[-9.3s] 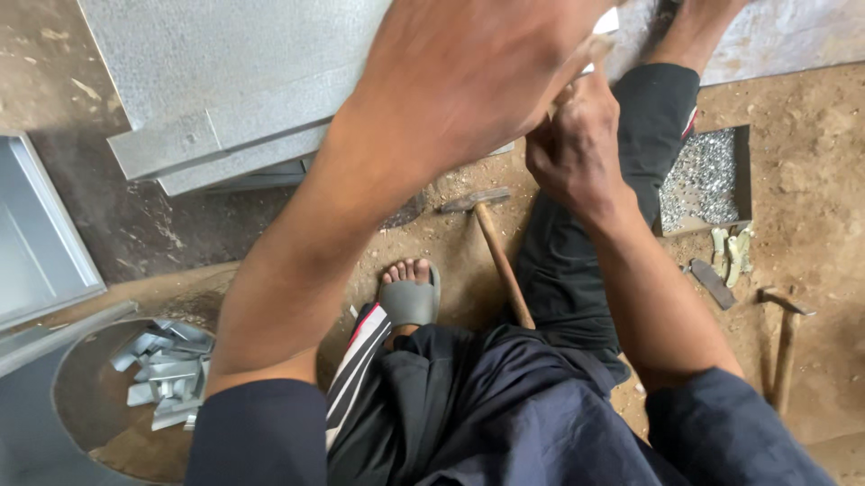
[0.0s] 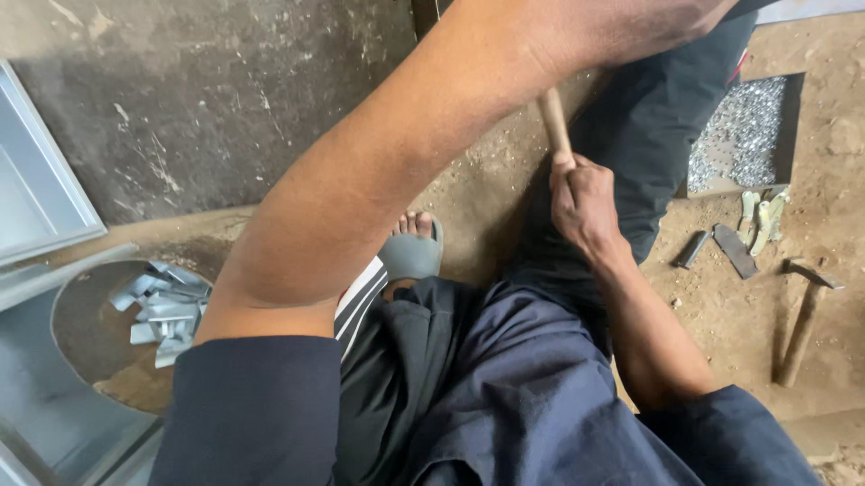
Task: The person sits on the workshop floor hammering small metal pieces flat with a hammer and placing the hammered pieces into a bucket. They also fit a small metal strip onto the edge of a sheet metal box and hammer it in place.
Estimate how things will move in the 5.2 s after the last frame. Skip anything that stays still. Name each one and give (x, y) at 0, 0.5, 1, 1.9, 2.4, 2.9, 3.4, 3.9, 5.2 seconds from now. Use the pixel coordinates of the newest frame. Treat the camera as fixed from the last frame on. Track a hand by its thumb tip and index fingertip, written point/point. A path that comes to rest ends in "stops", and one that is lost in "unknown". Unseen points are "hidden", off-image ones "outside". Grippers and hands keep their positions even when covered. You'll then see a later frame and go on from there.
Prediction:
wooden-handled hammer: (551, 115) (539, 121) (525, 199) (517, 170) (519, 173) (525, 169) (519, 190) stops
open sheet metal box: hidden hidden outside outside outside (156, 89) (156, 89) (156, 89) outside
L-shaped metal corner strip: hidden hidden hidden hidden hidden hidden (179, 261) (353, 177) outside
right hand: (555, 159)/(557, 194) (549, 150)/(551, 186) (505, 210)/(515, 229) (495, 193)/(508, 201) (499, 183)/(513, 182) (532, 201)/(548, 171) (542, 153)/(547, 139) (420, 169)/(403, 148) outside

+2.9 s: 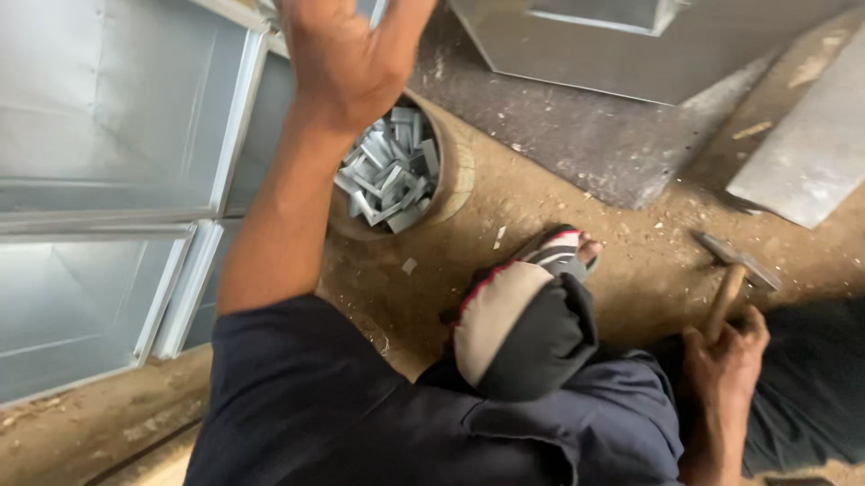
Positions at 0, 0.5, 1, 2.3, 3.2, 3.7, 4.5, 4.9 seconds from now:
wooden-handled hammer: (724, 297) (714, 310) (714, 310) (714, 310) (714, 310) (714, 307) outside outside
open sheet metal box: (622, 34) (622, 34) (622, 34) outside outside outside outside outside
L-shaped metal corner strip: hidden (410, 133) (658, 187) outside outside outside outside outside
right hand: (692, 326)/(732, 316) (755, 298)/(771, 291) (701, 225)/(694, 197) outside outside (711, 283)/(744, 294) outside/(793, 146) outside/(765, 126)

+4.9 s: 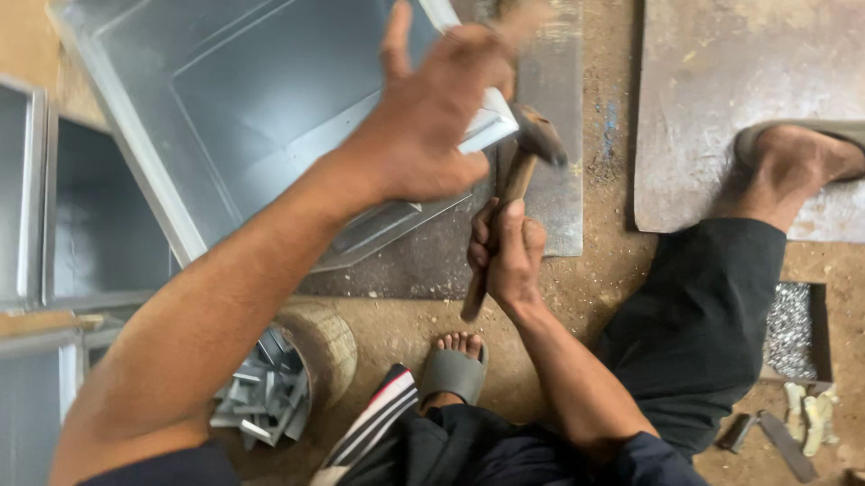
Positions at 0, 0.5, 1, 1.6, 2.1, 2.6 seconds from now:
wooden-handled hammer: (514, 193) (516, 195) (548, 195) (562, 361) (568, 384) (568, 384)
open sheet metal box: (281, 121) (280, 119) (280, 106) (283, 120) (347, 174) (393, 208)
L-shaped metal corner strip: (496, 121) (490, 107) (499, 103) (490, 92) (574, 260) (584, 260)
left hand: (467, 157)/(543, 9) (488, 139)/(543, 12) (477, 129)/outside (466, 125)/(496, 62) (560, 235)/(652, 167) (439, 32)/outside
right hand: (524, 214)/(493, 237) (521, 204)/(485, 225) (531, 193)/(499, 226) (543, 359)/(561, 371) (574, 214)/(583, 208) (578, 249)/(590, 252)

